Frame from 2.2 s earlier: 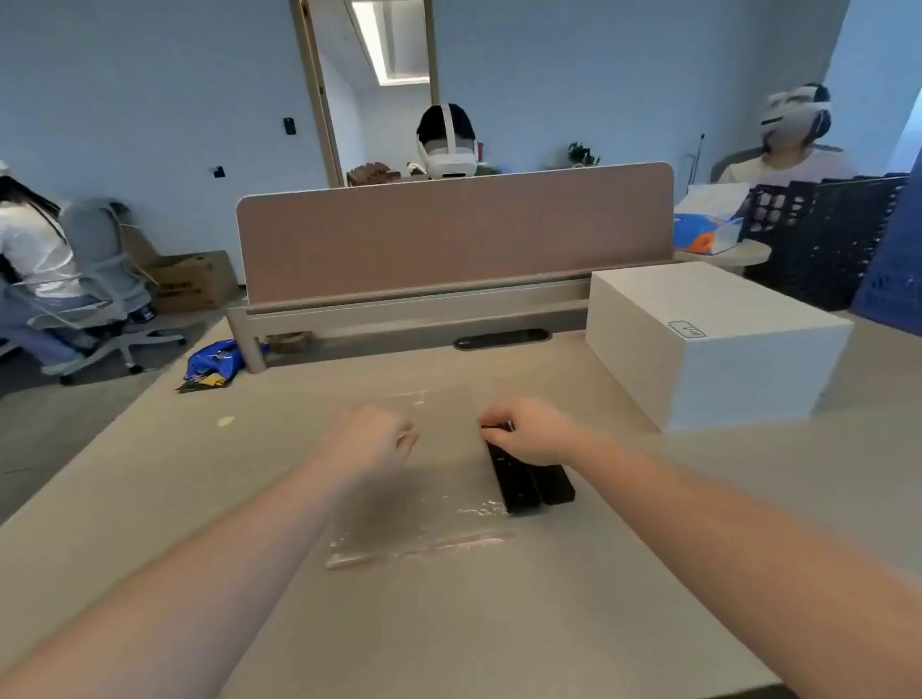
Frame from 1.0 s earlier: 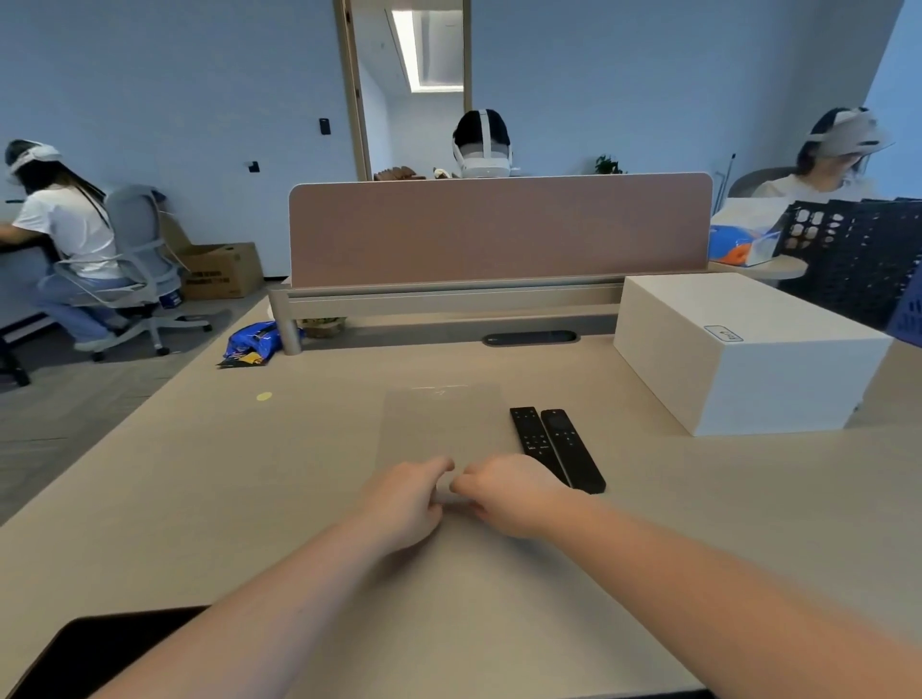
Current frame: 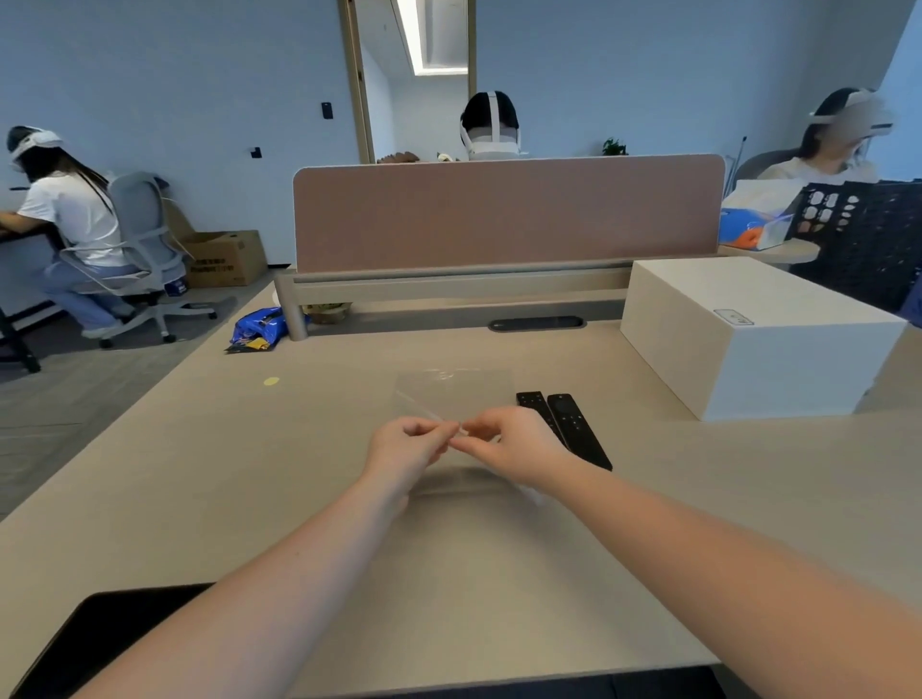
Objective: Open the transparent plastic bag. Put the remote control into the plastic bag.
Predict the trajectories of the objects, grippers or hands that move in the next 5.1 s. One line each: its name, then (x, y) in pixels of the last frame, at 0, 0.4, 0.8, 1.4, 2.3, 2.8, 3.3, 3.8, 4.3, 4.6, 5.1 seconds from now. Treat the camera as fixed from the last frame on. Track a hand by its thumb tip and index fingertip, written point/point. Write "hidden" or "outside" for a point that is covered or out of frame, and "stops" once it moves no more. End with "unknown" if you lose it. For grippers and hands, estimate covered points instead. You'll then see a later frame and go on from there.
transparent zip plastic bag: (461, 415) (463, 422) (458, 425) (458, 427) (451, 421) (449, 424) (463, 422) (461, 393) (482, 420) (477, 407) (469, 401)
slim black remote control: (534, 408) (534, 408) (534, 408) (534, 408) (534, 408) (535, 424) (527, 366) (517, 443) (508, 445) (464, 423) (443, 407)
left hand: (457, 424)/(457, 435) (469, 442)/(465, 449) (465, 453)/(457, 462) (444, 475)/(419, 461) (422, 426)/(420, 434) (404, 435)/(401, 450) (424, 434)/(418, 447) (419, 401)/(420, 413) (451, 416)/(447, 428) (450, 427)/(447, 437) (446, 425)/(444, 437)
right hand: (451, 437)/(460, 428) (470, 439)/(466, 449) (491, 409)/(491, 424) (511, 390)/(503, 379) (532, 415)/(534, 409) (526, 460)/(549, 442) (547, 403)/(545, 395) (565, 467)/(548, 443) (514, 467)/(523, 487) (462, 445)/(468, 449) (459, 452)/(454, 443)

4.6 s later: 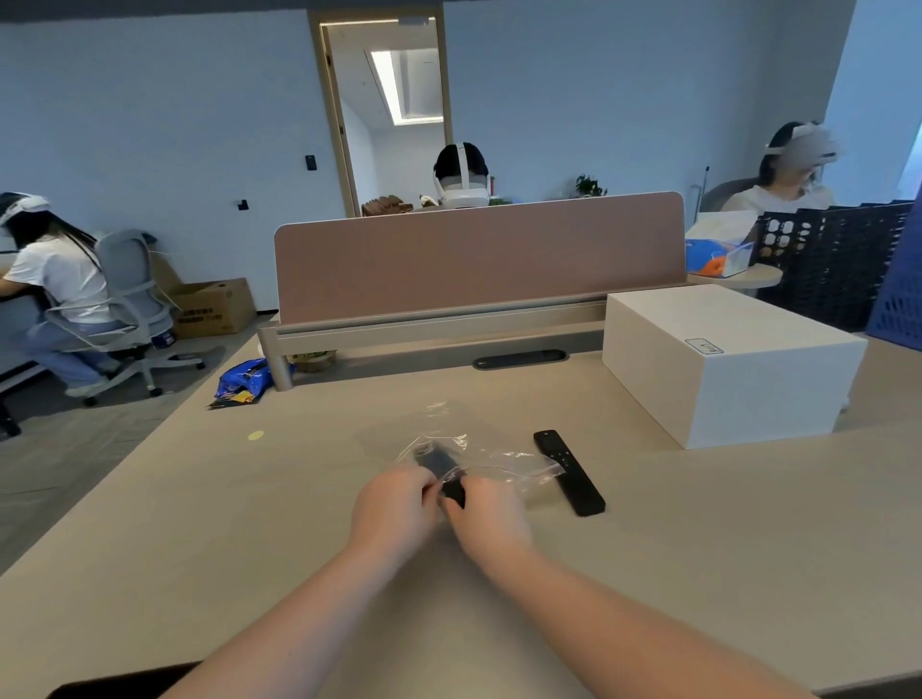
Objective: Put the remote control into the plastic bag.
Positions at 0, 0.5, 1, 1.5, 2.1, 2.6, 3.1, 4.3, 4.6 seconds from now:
slim black remote control: (445, 473) (428, 457) (423, 451) stops
black remote control with rounded ends: (569, 471) (569, 471) (569, 471) (569, 471) (562, 461) (514, 553) (464, 491) (444, 445) (439, 445)
right hand: (447, 493)/(454, 496) (446, 499)/(441, 489) (447, 484)/(439, 483) (530, 473)/(535, 481) (586, 483)/(583, 463) (548, 558)/(538, 525) (486, 509)/(483, 513) (474, 474)/(469, 469) (475, 473)/(463, 466)

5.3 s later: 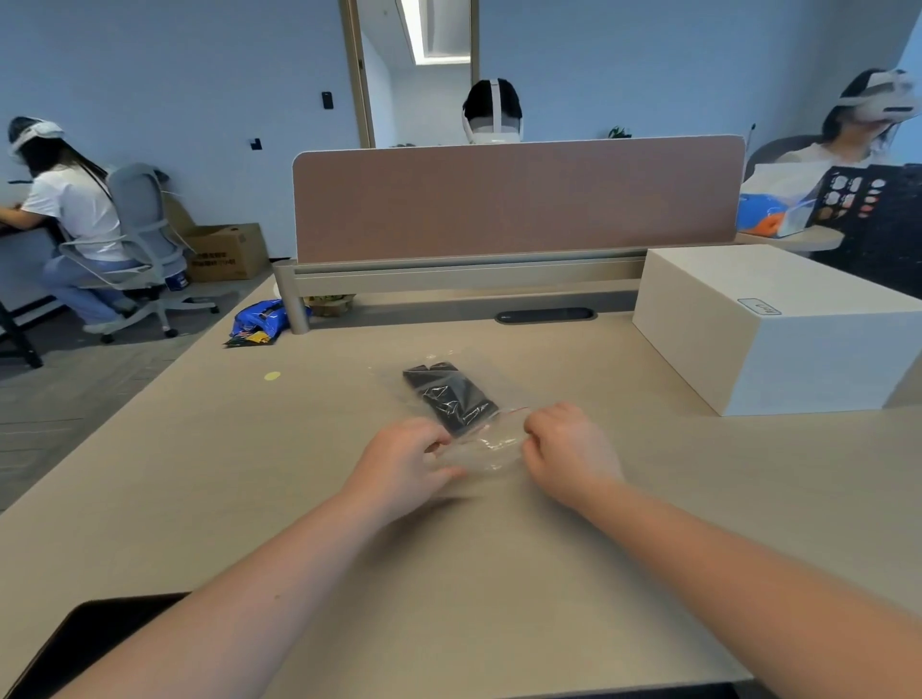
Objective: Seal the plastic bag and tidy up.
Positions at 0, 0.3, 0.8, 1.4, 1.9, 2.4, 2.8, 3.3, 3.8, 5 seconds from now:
left hand: (466, 462)/(449, 440) (443, 457)/(436, 463) (444, 457)/(427, 468) (446, 444)/(427, 460) (443, 452)/(433, 469) (431, 454)/(427, 466) (438, 459)/(427, 475) (437, 464)/(423, 482) (431, 467)/(417, 485) (412, 399)/(407, 426)
right hand: (537, 436)/(537, 441) (572, 447)/(540, 415) (511, 473)/(495, 431) (483, 461)/(487, 472) (476, 470)/(480, 476) (475, 473)/(472, 475) (496, 466)/(488, 474) (572, 468)/(559, 471) (605, 495)/(585, 480) (509, 395)/(533, 400)

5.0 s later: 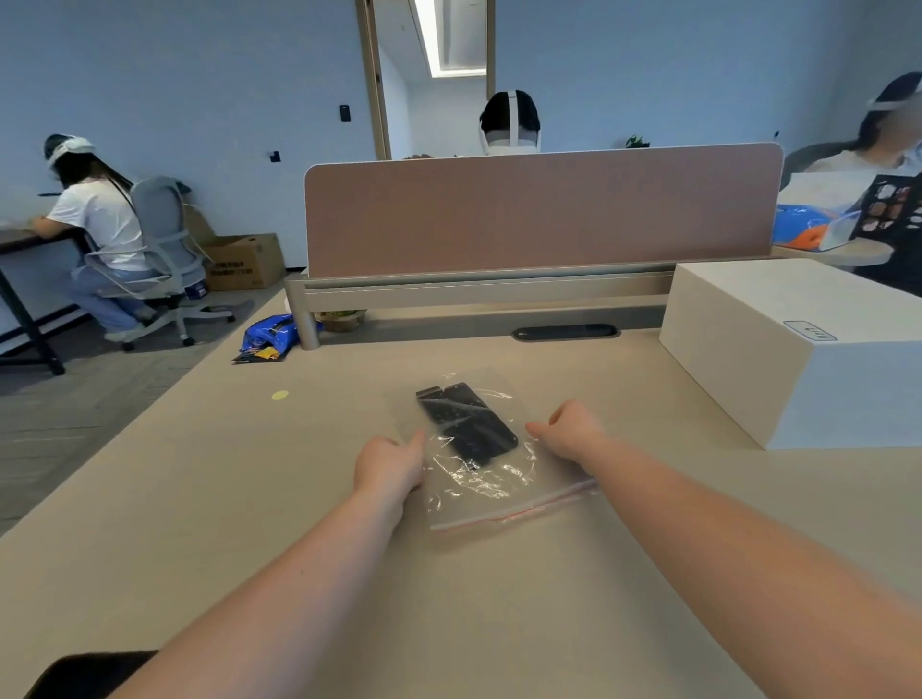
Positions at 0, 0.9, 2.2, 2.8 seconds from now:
transparent zip plastic bag: (483, 447) (601, 404) (618, 390) (621, 387)
slim black remote control: (452, 428) (578, 387) (607, 369) (610, 371)
black remote control with rounded ends: (483, 418) (606, 383) (634, 366) (636, 369)
left hand: (424, 427)/(419, 457) (544, 393)/(542, 378) (575, 378)/(561, 360) (552, 403)/(549, 409)
right hand: (528, 422)/(554, 427) (683, 396)/(676, 393) (703, 391)/(690, 385) (677, 411)/(672, 414)

